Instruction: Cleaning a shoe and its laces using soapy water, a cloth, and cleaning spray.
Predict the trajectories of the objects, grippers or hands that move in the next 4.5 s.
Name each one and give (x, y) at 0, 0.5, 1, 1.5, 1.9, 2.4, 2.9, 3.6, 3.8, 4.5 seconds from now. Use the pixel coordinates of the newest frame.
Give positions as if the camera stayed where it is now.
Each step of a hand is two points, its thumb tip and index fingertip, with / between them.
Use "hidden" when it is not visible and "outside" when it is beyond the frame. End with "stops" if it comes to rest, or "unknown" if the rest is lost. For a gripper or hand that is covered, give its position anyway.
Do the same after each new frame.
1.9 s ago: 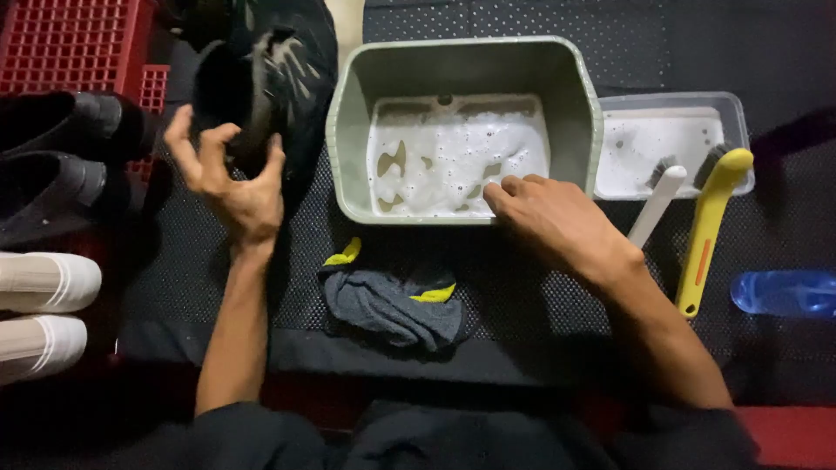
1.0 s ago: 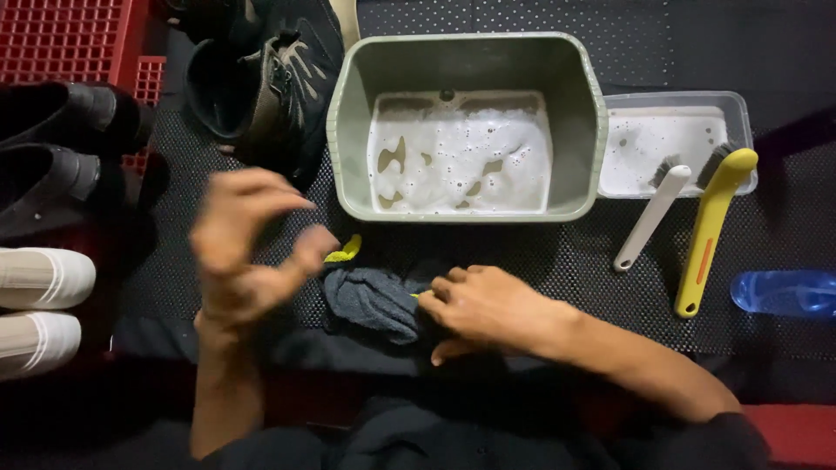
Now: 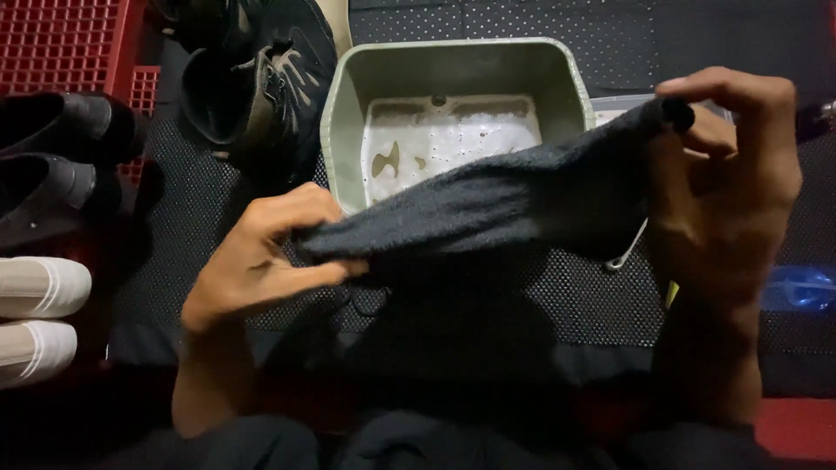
grey and yellow cloth: (490, 202) (418, 144) (443, 72) (502, 54) (461, 83) (484, 150) (477, 110) (469, 60) (446, 122) (466, 102)
left hand: (360, 272)/(362, 259) (403, 146)/(421, 90) outside (485, 97)/(484, 109) (463, 18)/(512, 57) (531, 190)/(490, 188) (490, 107)/(495, 43) (459, 92)/(454, 101) (475, 96)/(474, 129) (494, 134)/(482, 119)
right hand: (656, 114)/(678, 95) (437, 274)/(500, 69) (532, 126)/(526, 70) (597, 29)/(623, 30) (454, 171)/(478, 3) (484, 95)/(501, 103) (526, 100)/(520, 108) (492, 103)/(491, 10) (482, 76)/(462, 52) (441, 72)/(515, 82)

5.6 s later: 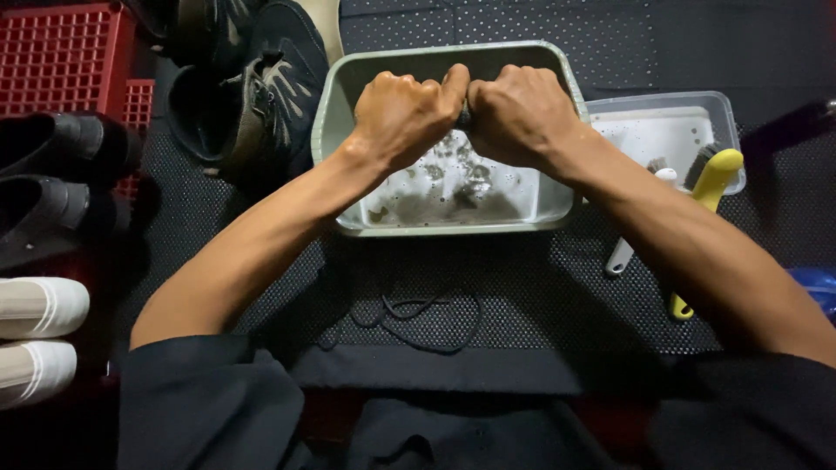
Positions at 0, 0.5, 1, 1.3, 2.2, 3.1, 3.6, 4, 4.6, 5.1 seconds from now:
grey and yellow cloth: (465, 111) (464, 121) (462, 116) (454, 85) (429, 50) (338, 124) (397, 117) (465, 152) (308, 265) (174, 296)
left hand: (439, 81)/(438, 97) (443, 82)/(437, 99) (427, 77)/(438, 86) (444, 103)/(444, 47) (144, 5)/outside (209, 78)/outside (284, 169)/(331, 19) (385, 129)/(383, 4) (375, 215)/(362, 156) (316, 240)/(298, 191)
right hand: (486, 110)/(498, 121) (481, 134)/(504, 142) (474, 140)/(498, 131) (467, 109)/(487, 69) (569, 37)/(577, 25) (442, 188)/(436, 60) (446, 108)/(498, 77) (377, 152)/(387, 89) (245, 320)/(207, 182) (275, 413)/(215, 399)

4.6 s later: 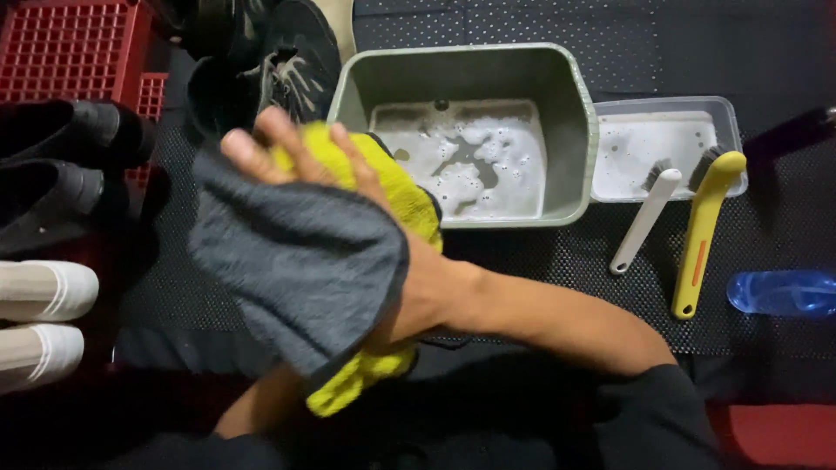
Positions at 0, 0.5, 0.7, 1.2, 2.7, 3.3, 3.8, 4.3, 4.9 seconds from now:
grey and yellow cloth: (320, 261) (186, 290) (182, 301) (277, 299) (290, 277) stops
black shoelace: (425, 301) (425, 301) (425, 301) (386, 309) (573, 142) (485, 109) (508, 152) (509, 153) (523, 139)
left hand: (385, 214)/(374, 155) (323, 238)/(307, 190) (295, 261)/(275, 211) (283, 278)/(264, 238) (519, 247)/(499, 236) (382, 6)/(399, 20) (486, 124)/(519, 46) (489, 136)/(506, 88) (432, 113)/(425, 126)
right hand: (258, 314)/(227, 177) (286, 406)/(227, 391) (337, 386)/(295, 387) (440, 300)/(434, 296) outside (715, 49)/(692, 39) (512, 146)/(515, 61) (520, 142)/(519, 105) (649, 51)/(643, 63)

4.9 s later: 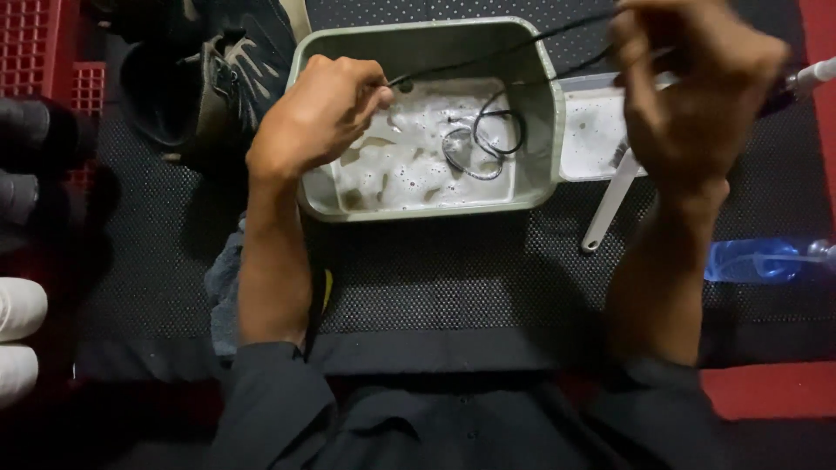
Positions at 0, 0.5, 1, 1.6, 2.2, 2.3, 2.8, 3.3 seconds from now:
black shoelace: (486, 117) (484, 142) (507, 197) (507, 197) (507, 197) (507, 197) (507, 197) (491, 220)
green plastic basin: (426, 121) (426, 121) (426, 121) (423, 120) (437, 167) (440, 182) (441, 199) (441, 199)
left hand: (395, 94)/(390, 108) (425, 140)/(421, 151) (456, 158)/(437, 176) (468, 173)/(446, 195) (469, 235)/(471, 229) (464, 247)/(478, 239) (444, 239)/(430, 250) (461, 207)/(440, 231)
right hand: (613, 21)/(607, 34) (583, 179)/(592, 109) (636, 213)/(661, 142) (645, 235)/(678, 156) (659, 295)/(715, 202) (641, 327)/(699, 223) (663, 275)/(709, 197) (501, 220)/(509, 196)

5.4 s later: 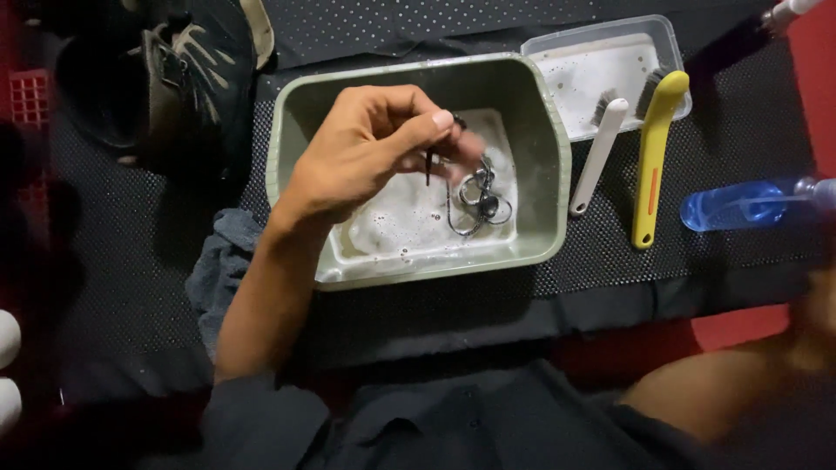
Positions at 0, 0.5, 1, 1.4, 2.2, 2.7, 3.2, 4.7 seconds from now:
blue spray bottle: (758, 204) (771, 220) (685, 244) (540, 223) (594, 188) (599, 185) (594, 198) (758, 196)
left hand: (450, 117)/(456, 137) (435, 124)/(446, 114) (438, 102)/(470, 106) (436, 101)/(474, 91) (454, 121)/(482, 115) (429, 111)/(460, 114) (402, 100)/(416, 126) (423, 81)/(437, 123)

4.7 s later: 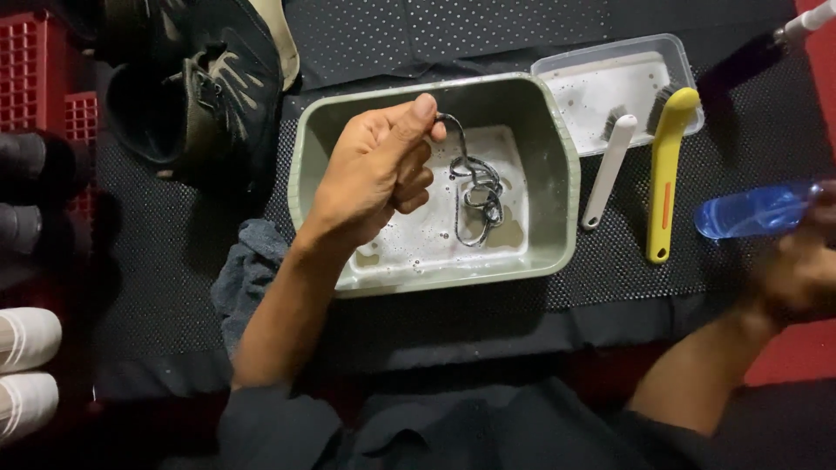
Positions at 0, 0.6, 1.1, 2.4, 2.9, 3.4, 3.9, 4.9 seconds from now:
black shoelace: (477, 189) (482, 194) (480, 199) (477, 196) (480, 200) (479, 200) (471, 211) (473, 202)
white brush: (609, 172) (611, 170) (654, 158) (514, 152) (510, 154) (506, 150) (482, 187) (487, 161)
left hand: (428, 102)/(442, 141) (461, 162)/(460, 80) (431, 109)/(480, 121) (444, 141)/(464, 98) (462, 187)/(484, 103) (447, 208)/(484, 98) (408, 88)/(437, 114) (420, 104)/(442, 120)
right hand: (826, 198)/(823, 191) (589, 197)/(624, 183) (645, 181)/(690, 138) (508, 157)/(512, 135) (502, 163)/(508, 142) (498, 161)/(500, 134) (479, 194)/(472, 174) (486, 165)/(478, 140)

